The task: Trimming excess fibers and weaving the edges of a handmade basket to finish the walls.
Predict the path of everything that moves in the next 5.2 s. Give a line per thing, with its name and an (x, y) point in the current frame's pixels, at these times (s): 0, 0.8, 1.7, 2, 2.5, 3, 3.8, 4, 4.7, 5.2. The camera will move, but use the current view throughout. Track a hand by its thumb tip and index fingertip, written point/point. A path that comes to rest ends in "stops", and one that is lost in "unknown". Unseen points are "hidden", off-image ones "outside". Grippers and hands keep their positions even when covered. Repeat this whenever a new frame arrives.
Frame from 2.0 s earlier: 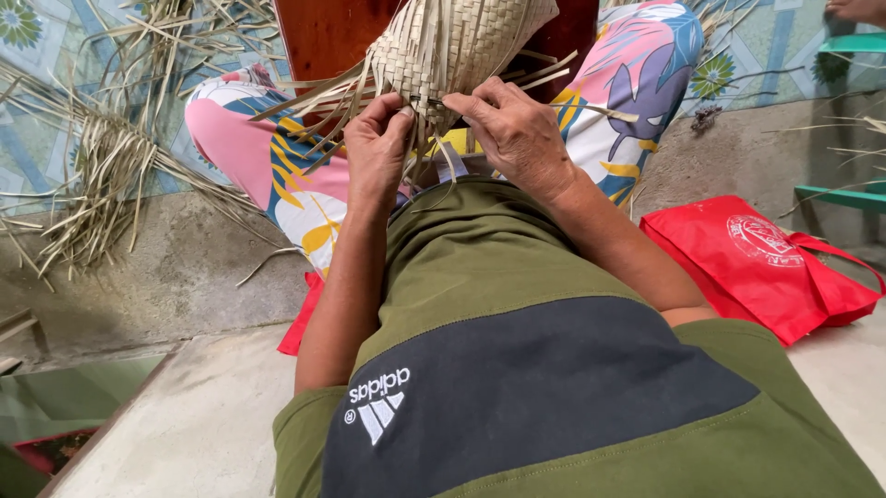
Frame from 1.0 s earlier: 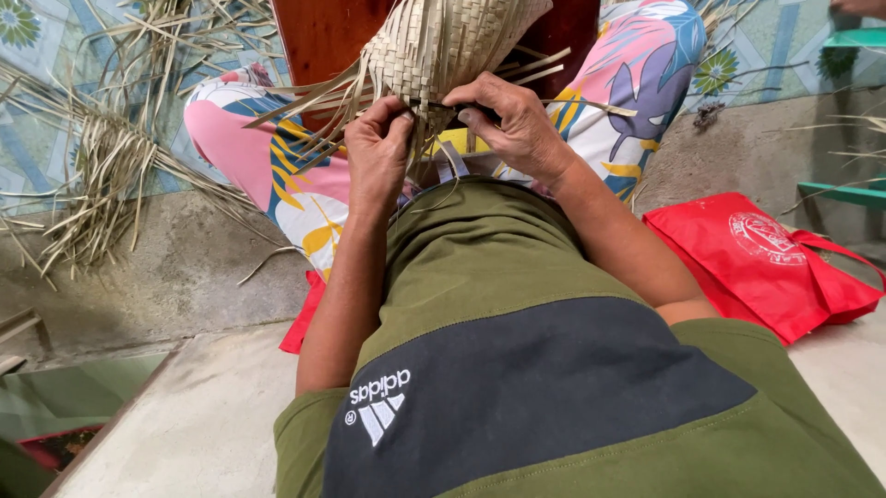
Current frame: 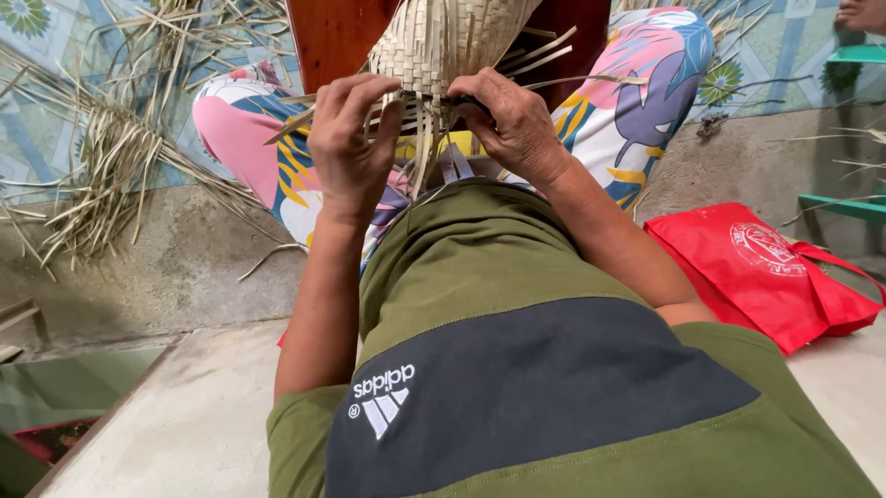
woven straw basket: (443, 41) (444, 41) (443, 43) (441, 45) (443, 44) (442, 45) (435, 44) (434, 43) (456, 41) (469, 39)
left hand: (397, 100)/(395, 81) (409, 110)/(413, 102) (397, 124)/(394, 113) (402, 121)/(398, 112) (408, 104)/(394, 108) (401, 109)/(401, 110) (397, 97)/(393, 111) (398, 97)/(394, 112) (432, 108)/(418, 90) (428, 109)/(414, 100)
right hand: (462, 113)/(453, 94) (460, 114)/(449, 96) (461, 119)/(450, 105) (460, 120)/(450, 107) (462, 117)/(449, 105) (465, 117)/(437, 102) (477, 115)/(444, 96) (485, 130)/(448, 103) (490, 123)/(459, 99) (491, 119)/(468, 103)

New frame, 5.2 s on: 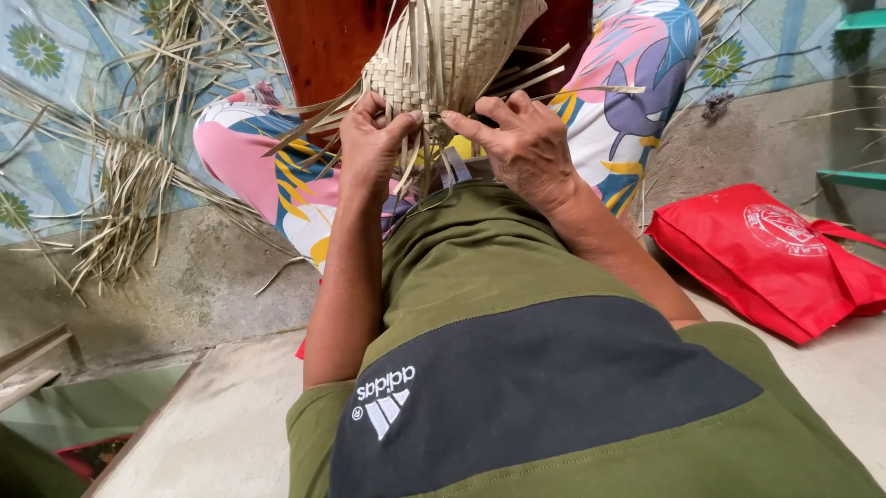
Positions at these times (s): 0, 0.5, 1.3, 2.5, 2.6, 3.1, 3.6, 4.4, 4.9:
woven straw basket: (446, 50) (448, 52) (430, 53) (439, 39) (438, 39) (434, 42) (432, 42) (434, 43) (420, 37)
small black-handled weaving tool: hidden hidden hidden hidden hidden hidden hidden (450, 113) (509, 89)
left hand: (414, 120)/(399, 112) (419, 119)/(398, 115) (380, 108)/(371, 117) (388, 97)/(389, 109) (389, 98)/(393, 111) (385, 97)/(390, 108) (388, 98)/(390, 110) (393, 99)/(392, 109) (373, 122)/(367, 103)
right hand: (473, 125)/(448, 112) (487, 127)/(458, 120) (557, 119)/(529, 109) (477, 116)/(453, 99) (473, 116)/(451, 100) (476, 127)/(450, 106) (473, 119)/(445, 104) (461, 120)/(437, 107) (488, 94)/(482, 68)

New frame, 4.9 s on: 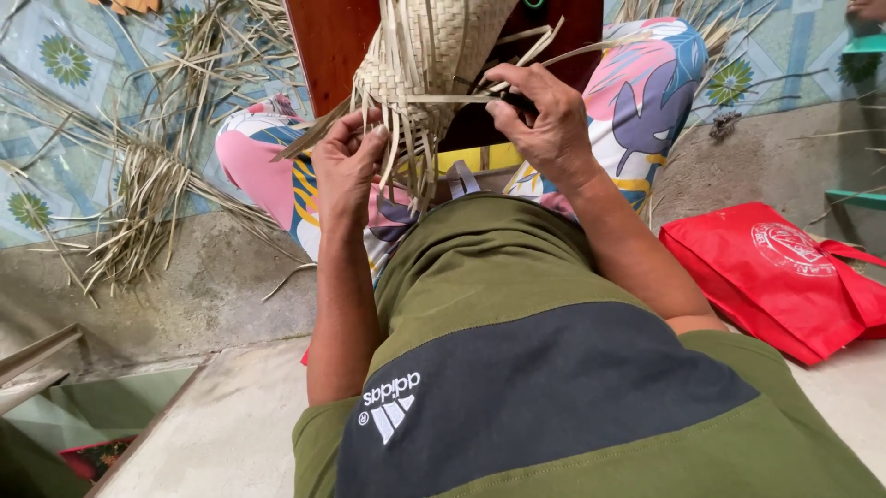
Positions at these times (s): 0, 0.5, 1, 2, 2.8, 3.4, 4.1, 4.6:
woven straw basket: (429, 50) (424, 51) (420, 31) (439, 77) (437, 25) (493, 22) (459, 34) (468, 24)
small black-handled weaving tool: (515, 101) (470, 109) (468, 115) (505, 141) hidden hidden (522, 75) hidden
left hand: (382, 131)/(376, 112) (345, 143)/(343, 123) (384, 100)/(399, 94) (394, 112)/(404, 124) (398, 103)/(395, 110) (458, 94)/(450, 109) (441, 119)/(422, 103) (418, 102)/(423, 102)
right hand: (495, 106)/(489, 80) (452, 111)/(458, 103) (450, 121)/(452, 111) (487, 146)/(487, 140) (520, 136)/(511, 136) (495, 105)/(495, 134) (503, 83)/(497, 49) (497, 108)/(477, 85)

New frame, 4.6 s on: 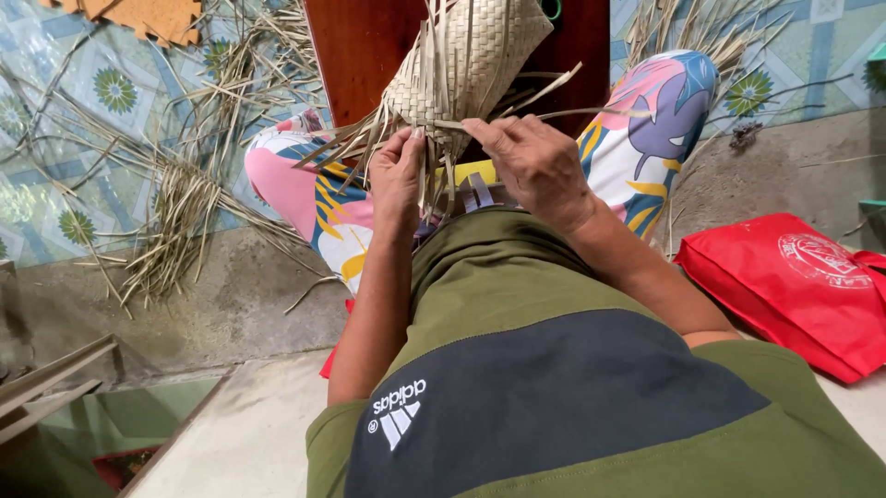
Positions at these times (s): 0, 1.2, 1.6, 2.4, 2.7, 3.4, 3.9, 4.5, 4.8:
left hand: (416, 135)/(421, 134) (433, 141)/(428, 148) (425, 145)/(431, 142) (417, 145)/(424, 138) (420, 150)/(428, 139) (425, 144)/(426, 148) (419, 153)/(434, 169) (404, 141)/(424, 128) (419, 139)/(426, 133)
right hand: (488, 142)/(467, 121) (489, 148)/(471, 136) (495, 140)/(462, 131) (478, 142)/(457, 131) (475, 136)/(456, 131) (478, 134)/(454, 130) (463, 126)/(450, 119) (470, 128)/(455, 120) (471, 127)/(454, 121)

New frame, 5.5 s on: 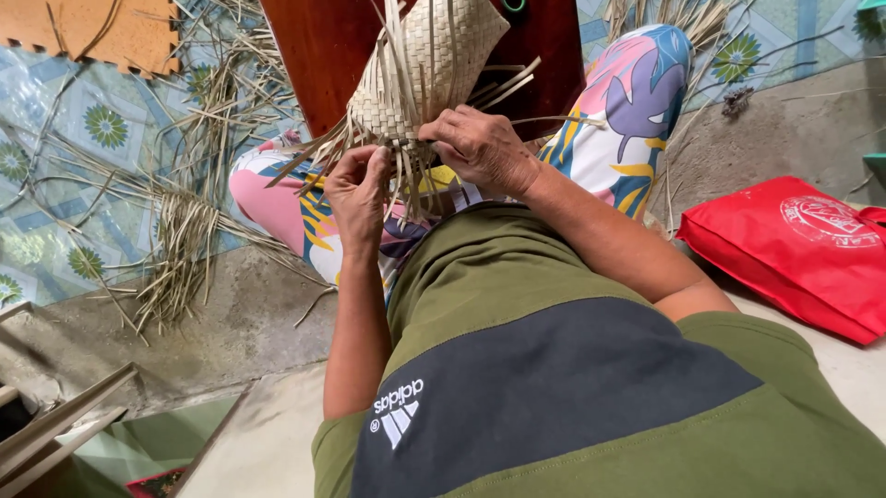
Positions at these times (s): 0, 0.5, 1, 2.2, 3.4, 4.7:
left hand: (385, 150)/(387, 152) (387, 155)/(384, 148) (382, 153)/(381, 147) (386, 154)/(380, 145) (388, 140)/(385, 150) (421, 141)/(407, 155)
right hand: (433, 139)/(421, 138) (438, 139)/(421, 136) (437, 139)/(421, 133) (440, 136)/(423, 133) (435, 139)/(409, 135) (467, 157)/(446, 149)

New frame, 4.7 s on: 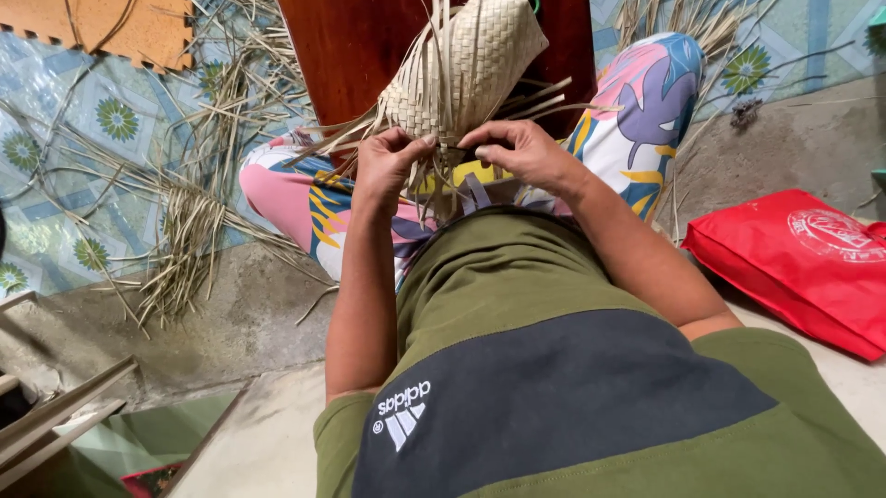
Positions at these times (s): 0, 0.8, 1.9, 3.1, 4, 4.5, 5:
woven straw basket: (458, 71) (447, 65) (435, 73) (454, 72) (453, 73) (463, 73) (473, 75)
left hand: (436, 138)/(422, 151) (411, 146)/(401, 129) (397, 133)/(385, 132) (395, 118)/(406, 122) (420, 132)/(416, 137) (422, 128)/(421, 139) (424, 141)/(430, 126)
right hand: (482, 156)/(462, 147) (501, 133)/(484, 125) (533, 131)/(522, 119) (473, 125)/(479, 122) (491, 137)/(475, 127) (489, 133)/(478, 131) (490, 131)/(472, 125)

